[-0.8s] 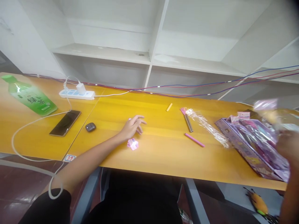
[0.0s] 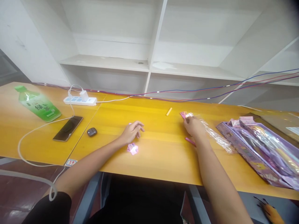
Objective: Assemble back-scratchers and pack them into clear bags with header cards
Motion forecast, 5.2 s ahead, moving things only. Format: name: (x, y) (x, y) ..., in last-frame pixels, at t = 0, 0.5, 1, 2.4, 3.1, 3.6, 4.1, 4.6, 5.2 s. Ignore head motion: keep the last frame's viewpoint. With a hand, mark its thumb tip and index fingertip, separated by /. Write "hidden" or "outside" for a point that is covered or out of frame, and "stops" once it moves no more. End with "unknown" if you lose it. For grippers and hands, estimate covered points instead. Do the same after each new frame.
pink claw on telescopic metal rod: (184, 116) (184, 119) (178, 122) (138, 124) (178, 118) (167, 119) (164, 120) (161, 122) (160, 119)
pink handle sleeve: (190, 141) (190, 141) (190, 141) (149, 125) (142, 127) (141, 126) (140, 126) (140, 127) (139, 124)
left hand: (141, 126)/(143, 126) (142, 128)/(144, 129) (140, 131)/(143, 133) (147, 137)/(146, 126) (141, 129)/(143, 129) (139, 128)/(142, 128) (139, 128)/(142, 129) (138, 129)/(142, 129) (137, 126)/(142, 124)
right hand: (186, 118)/(186, 120) (184, 123)/(187, 122) (179, 126)/(179, 125) (155, 122)/(156, 121) (178, 111)/(170, 116) (169, 114)/(166, 118) (168, 116)/(166, 119) (167, 117)/(165, 120) (169, 114)/(166, 115)

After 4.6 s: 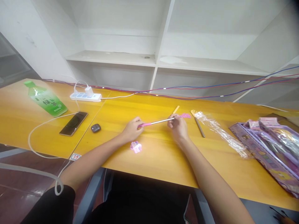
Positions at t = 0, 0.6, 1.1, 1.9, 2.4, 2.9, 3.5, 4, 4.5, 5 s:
pink claw on telescopic metal rod: (168, 119) (167, 116) (164, 121) (161, 121) (158, 122) (155, 124) (153, 126) (153, 127) (152, 128) (148, 127)
left hand: (143, 127)/(146, 126) (141, 124)/(146, 122) (138, 124)/(143, 121) (136, 122)/(140, 117) (137, 124)/(141, 119) (140, 125)/(143, 120) (140, 127)/(144, 121) (141, 128)/(145, 122) (148, 134)/(147, 128) (145, 129)/(143, 128)
right hand: (174, 115)/(172, 118) (177, 112)/(173, 113) (180, 111)/(173, 115) (176, 113)/(170, 116) (170, 116)/(165, 118) (165, 118)/(161, 120) (161, 121)/(158, 122) (160, 121)/(157, 122) (153, 129)/(153, 126) (151, 129)/(152, 129)

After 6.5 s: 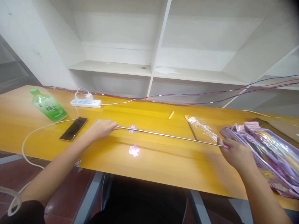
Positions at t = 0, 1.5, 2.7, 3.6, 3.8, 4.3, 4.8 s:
pink claw on telescopic metal rod: (169, 136) (148, 131) (167, 134) (166, 130) (154, 124) (148, 129) (150, 129)
left hand: (117, 127)/(112, 128) (145, 133)/(143, 132) (111, 123)/(111, 126) (115, 123)/(116, 125) (137, 125)/(139, 126) (139, 129)/(139, 130) (148, 131)/(145, 130)
right hand: (218, 141)/(229, 151) (150, 131)/(151, 133) (214, 141)/(221, 147) unknown

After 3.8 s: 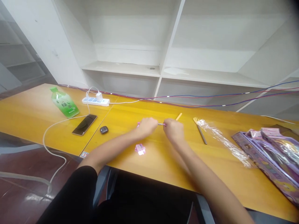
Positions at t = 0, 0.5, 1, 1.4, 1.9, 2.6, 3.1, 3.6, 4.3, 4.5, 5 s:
pink claw on telescopic metal rod: (161, 124) (154, 129) (157, 130) (160, 121) (174, 135) (168, 132) (159, 120) (151, 130) (154, 129) (157, 127) (157, 125)
left hand: (144, 125)/(146, 126) (146, 129)/(146, 130) (155, 132)/(151, 130) (143, 120)/(138, 120) (121, 124)/(117, 124) (113, 117)/(112, 120) (146, 122)/(147, 124) (146, 129)/(144, 129) (146, 129)/(144, 129) (145, 129)/(143, 128) (148, 127)/(145, 128)
right hand: (175, 126)/(173, 129) (157, 130)/(157, 132) (159, 130)/(159, 133) (180, 126)/(181, 130) (226, 148)/(236, 154) (222, 143)/(230, 149) (171, 120)/(168, 123) (155, 130)/(155, 133) (159, 129)/(159, 132) (167, 127)/(167, 127) (204, 127)/(212, 126)

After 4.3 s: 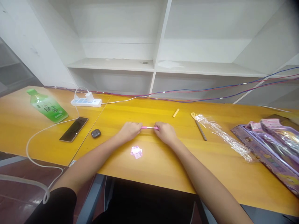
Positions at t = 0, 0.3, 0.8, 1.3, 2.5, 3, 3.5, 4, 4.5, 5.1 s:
pink claw on telescopic metal rod: (150, 128) (153, 125) (153, 124) (154, 124) (150, 124) (150, 124) (146, 121) (150, 125) (170, 118) (153, 126)
pink handle sleeve: (143, 128) (143, 125) (142, 126) (143, 126) hidden hidden (140, 140) (137, 144) (171, 135) hidden
clear plastic bag: (215, 128) (215, 128) (218, 128) (216, 130) (150, 120) (152, 122) (146, 120) (152, 124) (134, 117) (127, 115)
left hand: (141, 129)/(139, 129) (140, 128)/(138, 127) (143, 127)/(140, 127) (143, 128)/(141, 126) (148, 126)/(150, 132) (152, 137)/(151, 138) (151, 130)/(151, 132) (152, 134)/(153, 137) (141, 117)/(142, 118) (142, 117)/(140, 115)
right hand: (156, 128)/(156, 131) (163, 125)/(163, 125) (201, 121)/(210, 120) (203, 122)/(213, 122) (166, 114)/(162, 107) (163, 118)/(163, 107) (149, 124)/(147, 122) (149, 123)/(151, 128) (170, 112)/(166, 116) (150, 125)/(150, 133)

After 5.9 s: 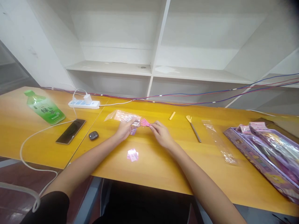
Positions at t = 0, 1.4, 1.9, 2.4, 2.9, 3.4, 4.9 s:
pink claw on telescopic metal rod: (149, 126) (137, 122) (138, 121) (135, 119) (129, 118) (128, 117) (133, 114)
pink handle sleeve: hidden (145, 129) (147, 127) (146, 125) (141, 125) stops
clear plastic bag: (123, 117) (118, 112) (122, 113) (127, 115) (125, 116) (128, 117) (132, 113)
left hand: (137, 117)/(136, 118) (134, 116)/(131, 115) (135, 117)/(132, 115) (140, 123)/(137, 122) (143, 127)/(140, 124) (148, 132)/(145, 132) (147, 131)/(146, 130)
right hand: (150, 126)/(146, 127) (149, 133)/(150, 130) (153, 131)/(150, 130) (152, 128)/(150, 127) (148, 129)/(146, 128) (146, 132)/(144, 131) (146, 133)/(144, 132)

